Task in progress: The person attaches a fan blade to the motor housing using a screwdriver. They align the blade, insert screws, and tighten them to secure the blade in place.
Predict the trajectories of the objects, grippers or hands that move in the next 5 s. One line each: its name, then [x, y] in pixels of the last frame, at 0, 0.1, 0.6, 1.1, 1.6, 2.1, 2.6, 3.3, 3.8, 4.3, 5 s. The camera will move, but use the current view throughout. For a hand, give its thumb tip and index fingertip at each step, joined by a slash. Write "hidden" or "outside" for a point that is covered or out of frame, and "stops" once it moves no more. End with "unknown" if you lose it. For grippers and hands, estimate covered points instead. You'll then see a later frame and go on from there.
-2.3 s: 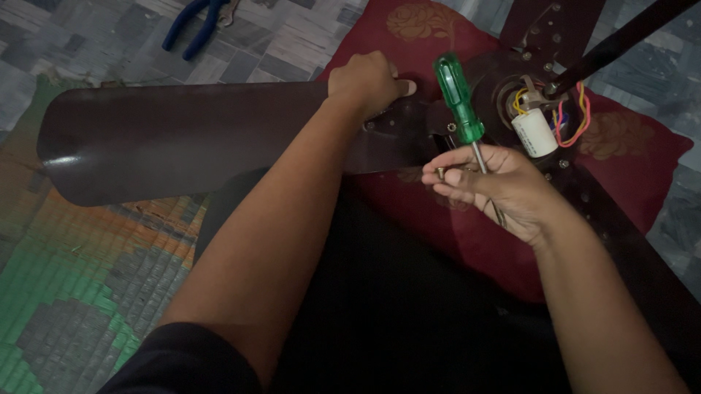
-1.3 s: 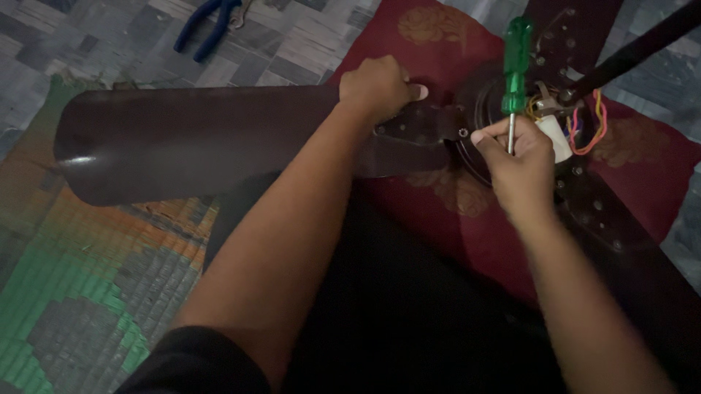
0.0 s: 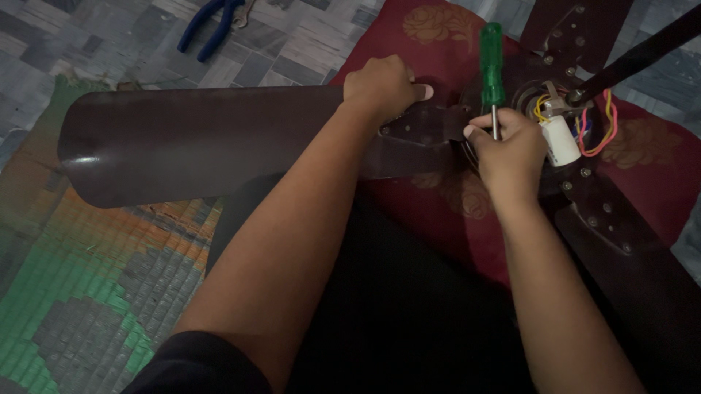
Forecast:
green-handled screwdriver: [493, 94] [492, 93] [496, 96] [512, 110] [475, 145] [431, 158] [426, 150] [419, 151] stops
right hand: [467, 129]/[473, 125] [465, 129]/[473, 124] [464, 128]/[473, 115] [490, 129]/[485, 144] [469, 165]/[474, 185] [436, 175]/[446, 175] [428, 167]/[446, 164] [471, 187]/[455, 159] [473, 191]/[454, 162] [478, 186]/[475, 184] [475, 199]/[475, 163]

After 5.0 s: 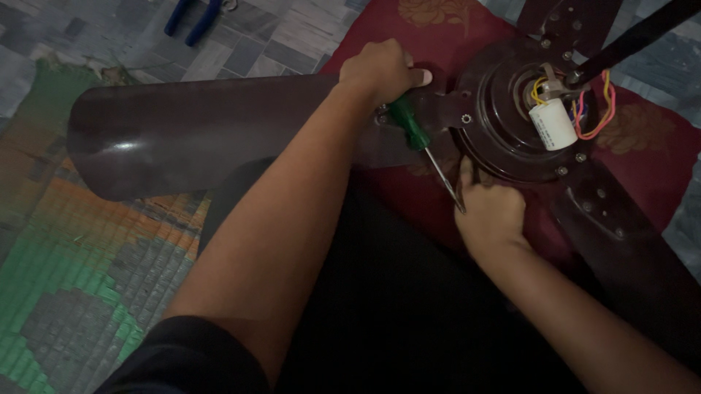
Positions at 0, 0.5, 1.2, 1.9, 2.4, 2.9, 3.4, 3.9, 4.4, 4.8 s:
small metal screw: hidden hidden hidden hidden [516, 185] [515, 168] [514, 147] [481, 122] [467, 118] [469, 119]
right hand: [471, 190]/[471, 154] [473, 194]/[485, 173] [494, 208]/[510, 182] [517, 197]/[530, 205] [518, 187]/[535, 202] [521, 201]/[529, 200] [516, 155]/[521, 142] [481, 133]/[485, 114] [480, 123]/[470, 111] [488, 124]/[472, 111]

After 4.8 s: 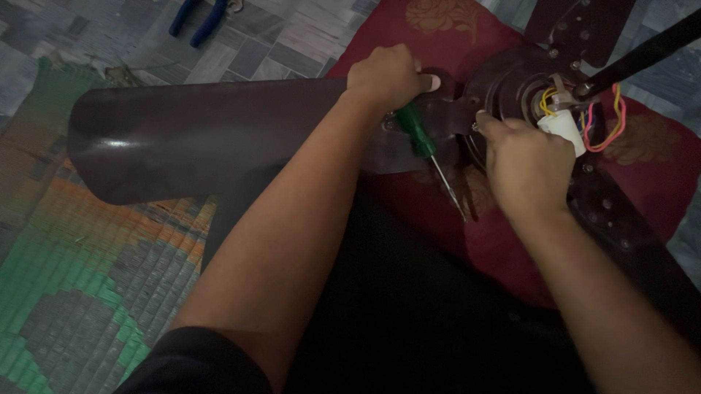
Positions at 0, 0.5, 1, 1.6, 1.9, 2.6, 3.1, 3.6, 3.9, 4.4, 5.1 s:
right hand: [496, 132]/[480, 119] [487, 129]/[478, 118] [489, 123]/[488, 112] [491, 124]/[489, 113] [490, 123]/[490, 113] [489, 124]/[487, 115] [481, 132]/[476, 122] [476, 126]/[482, 126] [482, 126]/[474, 117] [489, 132]/[485, 112] [483, 130]/[482, 114]

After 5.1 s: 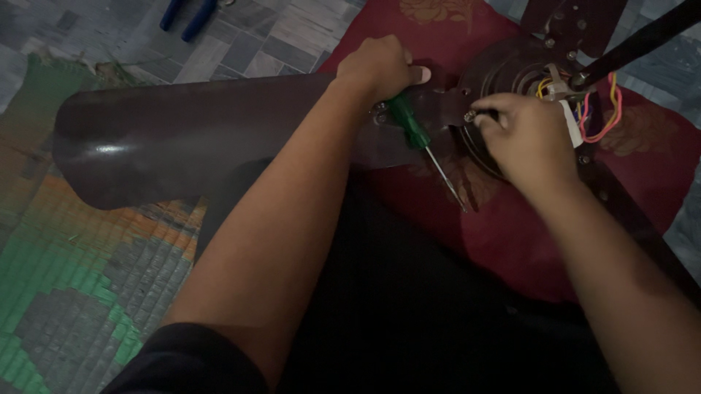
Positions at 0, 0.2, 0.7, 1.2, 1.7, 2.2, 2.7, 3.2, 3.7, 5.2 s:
right hand: [477, 122]/[476, 106] [473, 117]/[482, 113] [476, 119]/[475, 107] [470, 115]/[475, 113] [475, 114]/[484, 110] [483, 125]/[487, 89] [473, 114]/[476, 106] [476, 118]/[487, 109] [491, 122]/[485, 97] [475, 119]/[471, 113]

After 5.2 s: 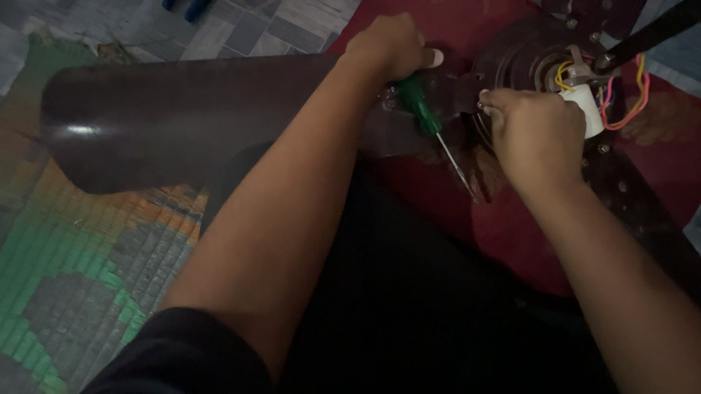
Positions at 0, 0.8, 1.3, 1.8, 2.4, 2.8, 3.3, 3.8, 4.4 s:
right hand: [488, 104]/[484, 98] [494, 108]/[494, 85] [488, 102]/[491, 100] [490, 100]/[487, 98] [490, 106]/[483, 99] [491, 101]/[481, 93] [484, 112]/[480, 88] [477, 102]/[482, 97] [486, 102]/[484, 96]

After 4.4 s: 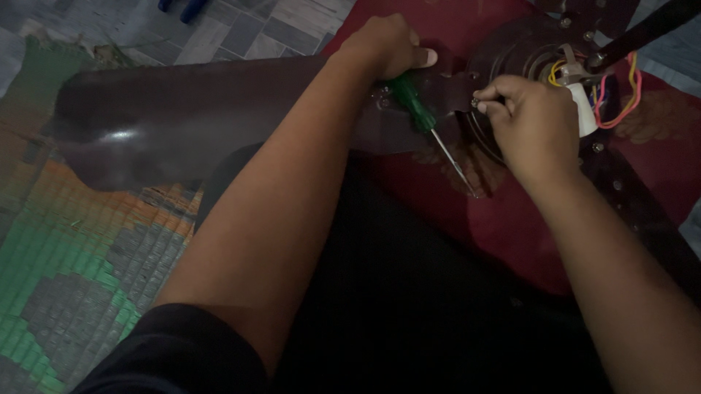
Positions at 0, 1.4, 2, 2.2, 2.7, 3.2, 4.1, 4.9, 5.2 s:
right hand: [482, 103]/[481, 98] [477, 104]/[487, 102] [475, 110]/[471, 102] [483, 110]/[490, 93] [469, 104]/[490, 105] [479, 107]/[484, 102] [484, 103]/[485, 98] [487, 100]/[496, 105] [474, 95]/[491, 103]

